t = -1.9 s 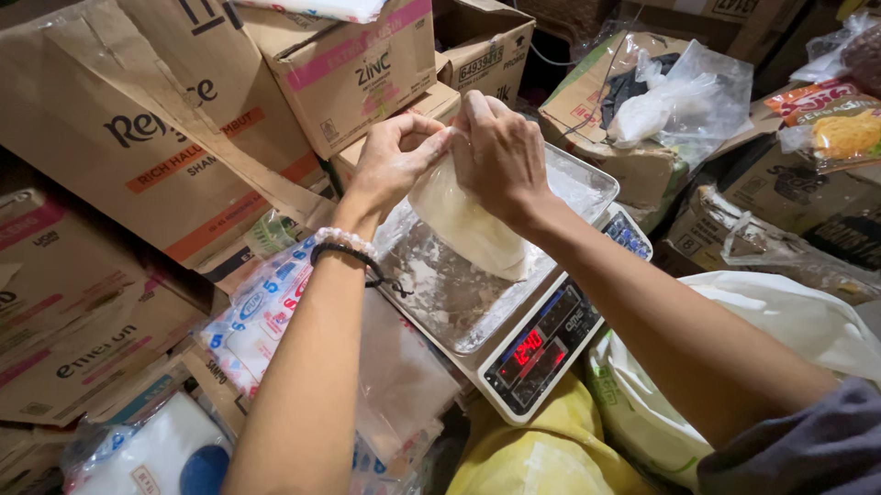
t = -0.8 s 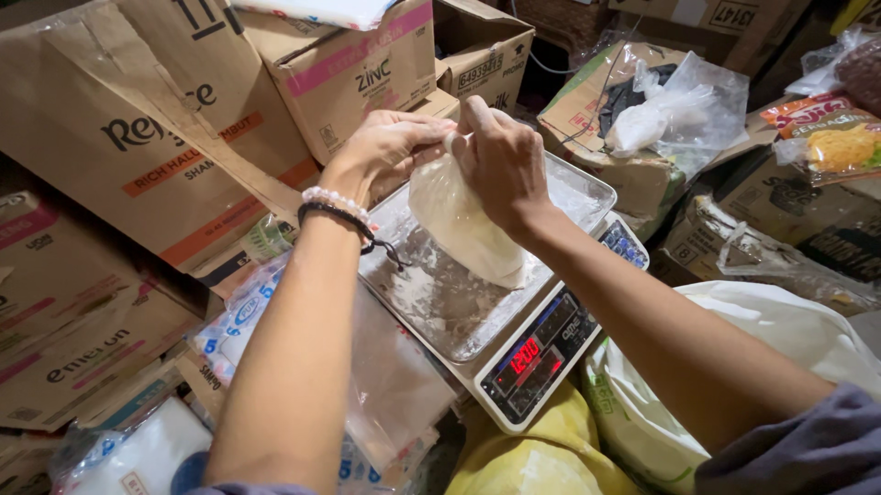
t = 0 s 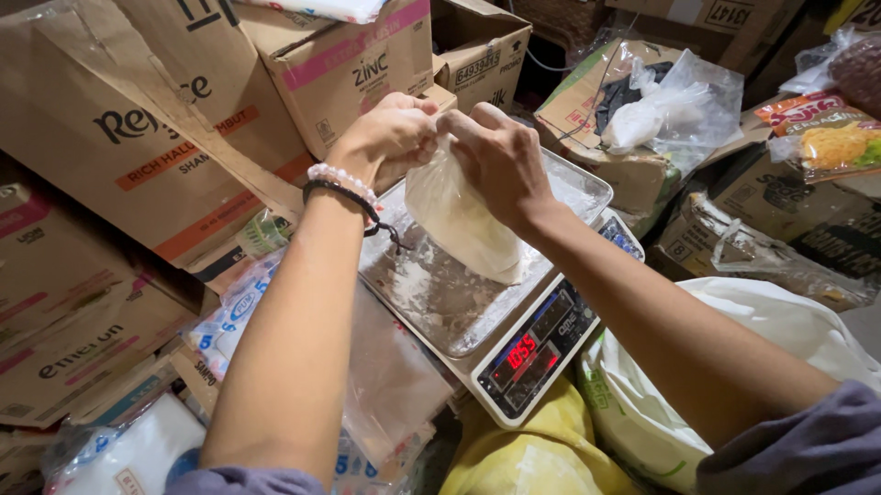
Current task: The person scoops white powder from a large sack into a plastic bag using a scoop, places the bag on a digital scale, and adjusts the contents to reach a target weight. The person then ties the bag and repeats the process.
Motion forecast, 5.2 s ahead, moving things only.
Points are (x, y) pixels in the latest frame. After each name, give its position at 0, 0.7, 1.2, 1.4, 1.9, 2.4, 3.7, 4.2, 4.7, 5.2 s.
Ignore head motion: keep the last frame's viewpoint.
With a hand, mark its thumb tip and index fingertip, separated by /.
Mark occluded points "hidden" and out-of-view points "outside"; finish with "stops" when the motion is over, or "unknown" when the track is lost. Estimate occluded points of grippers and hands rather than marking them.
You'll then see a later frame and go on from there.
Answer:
filled plastic bag of powder: (461, 216) (465, 212) (487, 219) (490, 221) (488, 223) (489, 224) (486, 223) (479, 226) (468, 221) (468, 229)
left hand: (437, 129)/(441, 126) (454, 94)/(433, 74) (471, 135)/(460, 127) (478, 140)/(461, 128) (469, 141)/(462, 128) (467, 119)/(467, 121) (431, 137)/(445, 128) (410, 168)/(421, 152) (393, 200)/(420, 183) (392, 188)/(419, 166)
right hand: (454, 141)/(447, 129) (449, 137)/(458, 126) (463, 110)/(469, 116) (458, 106)/(467, 111) (453, 98)/(468, 110) (453, 99)/(476, 112) (435, 135)/(470, 119) (437, 156)/(472, 164) (438, 146)/(455, 162) (445, 128)/(464, 161)

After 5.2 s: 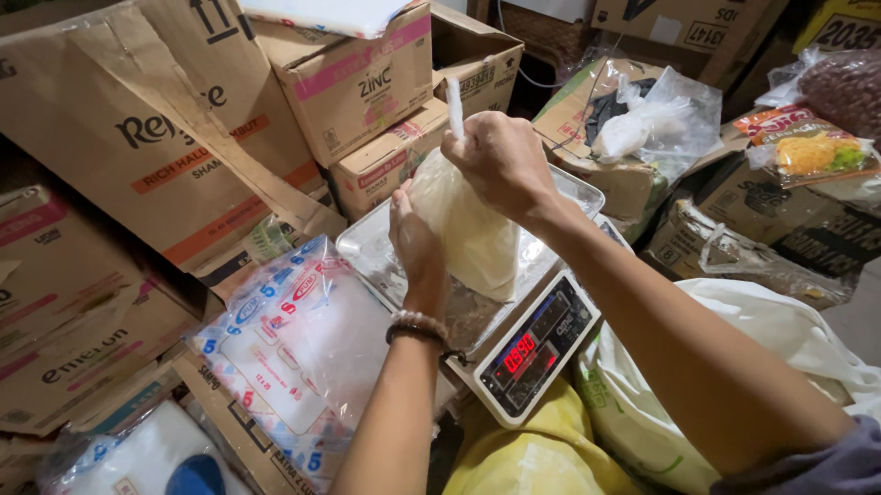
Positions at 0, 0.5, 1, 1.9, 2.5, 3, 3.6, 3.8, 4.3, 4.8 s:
filled plastic bag of powder: (468, 231) (495, 235) (540, 241) (731, 288) outside outside outside outside outside outside
left hand: (394, 192)/(419, 172) (415, 191)/(439, 170) (458, 190)/(485, 169) (638, 217)/(664, 197) (837, 286)/(863, 275) outside outside outside outside outside
right hand: (448, 134)/(466, 166) (480, 127)/(513, 162) (533, 125)/(574, 168) (777, 165)/(811, 227) outside outside outside outside outside outside

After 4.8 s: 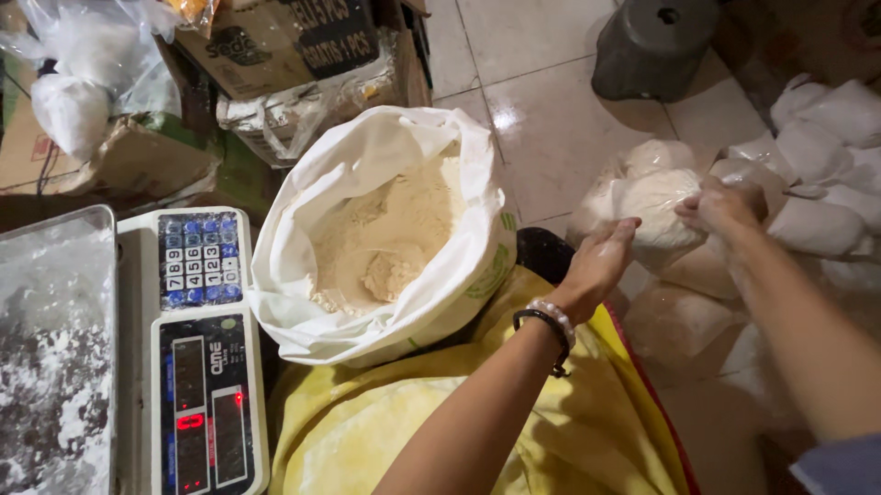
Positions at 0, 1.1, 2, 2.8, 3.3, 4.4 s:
filled plastic bag of powder: (663, 213) (664, 268) (664, 268) (664, 268) (664, 268) hidden
left hand: (627, 223)/(636, 224) (585, 220)/(605, 222) (422, 201)/(450, 184) (215, 310)/(261, 285) (73, 435)/(100, 397) outside
right hand: (699, 181)/(682, 191) (679, 167)/(671, 172) (426, 186)/(422, 181) (227, 312)/(216, 290) (57, 467)/(45, 441) outside

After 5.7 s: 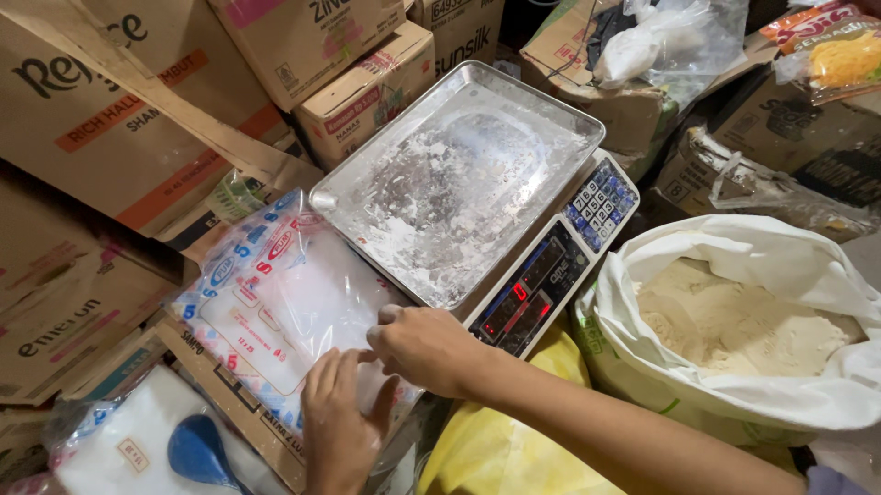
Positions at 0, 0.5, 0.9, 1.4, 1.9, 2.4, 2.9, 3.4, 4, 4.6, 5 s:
empty clear plastic bag: (330, 300) (330, 300) (330, 300) (330, 300) (326, 303) (324, 303) (314, 301) (292, 323) (334, 319) (416, 174) (478, 112)
left hand: (392, 378)/(366, 355) (405, 376)/(350, 339) (364, 374)/(359, 355) (367, 369)/(359, 359) (361, 377)/(359, 360) (382, 374)/(354, 353) (363, 364)/(337, 341) (331, 344)/(283, 327) (319, 343)/(275, 337) (418, 316)/(277, 264) (372, 187)/(357, 175)
right hand: (382, 362)/(387, 350) (371, 355)/(375, 354) (404, 356)/(404, 356) (382, 353)/(388, 347) (376, 354)/(388, 346) (381, 346)/(377, 347) (332, 369)/(337, 351) (318, 396)/(315, 378) (339, 163)/(324, 179) (519, 14)/(496, 46) outside

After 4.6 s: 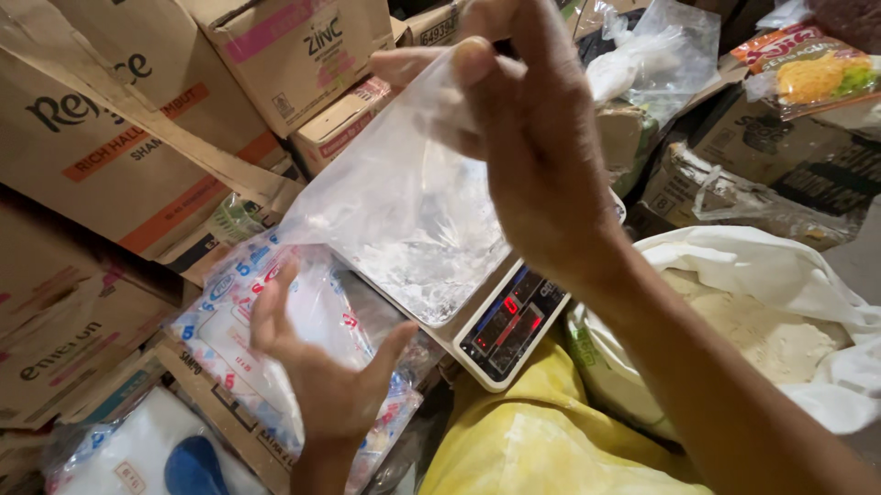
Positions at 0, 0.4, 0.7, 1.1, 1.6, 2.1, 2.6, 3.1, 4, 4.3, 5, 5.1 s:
empty clear plastic bag: (399, 193) (454, 136) (476, 135) (501, 178) (557, 280) (609, 241) (602, 246) (588, 259) (554, 273) (587, 289) (615, 292) (618, 289)
left hand: (410, 327)/(275, 278) (364, 205)/(352, 195) (375, 182)/(392, 193) (353, 173)/(369, 174) (518, 255)/(506, 273) (607, 275)/(581, 302) (587, 281)/(565, 313) (544, 283)/(533, 303) (475, 228)/(483, 258) (532, 247)/(555, 290) (560, 267)/(570, 276) (594, 278)/(563, 257)
right hand: (479, 53)/(464, 79) outside outside (741, 99)/(706, 123) (646, 230)/(649, 227) (580, 317)/(580, 295) (579, 304)/(572, 295) (622, 239)/(623, 246) (614, 263)/(598, 254) (630, 246)/(626, 252) (677, 239)/(637, 221) (679, 241)/(633, 222)

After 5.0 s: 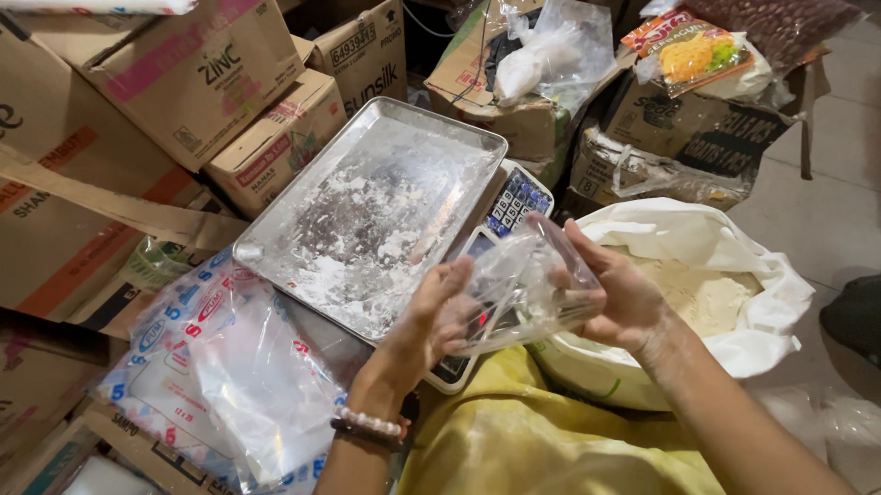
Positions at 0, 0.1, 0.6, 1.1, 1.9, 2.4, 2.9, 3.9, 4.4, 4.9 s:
empty clear plastic bag: (523, 286) (526, 282) (534, 258) (544, 243) (480, 256) (497, 269) (543, 276) (568, 271) (577, 270) (564, 269)
clear plastic scoop: hidden hidden hidden hidden hidden (619, 318) (607, 310) (621, 292) (638, 279) hidden
left hand: (467, 272)/(483, 276) (501, 276)/(474, 259) (458, 282)/(489, 260) (524, 264)/(521, 231) (421, 253)/(433, 210) (442, 277)/(465, 239) (499, 269)/(508, 232) (534, 278)/(557, 227) (546, 274)/(555, 221) (535, 275)/(545, 220)
right hand: (570, 226)/(533, 215) (573, 228)/(531, 216) (611, 213)/(585, 203) (547, 283)/(570, 231) (517, 308)/(509, 235) (623, 326)/(635, 305) (621, 325)/(626, 331) (622, 292)/(625, 305) (639, 267)/(713, 255) (589, 285)/(636, 254)

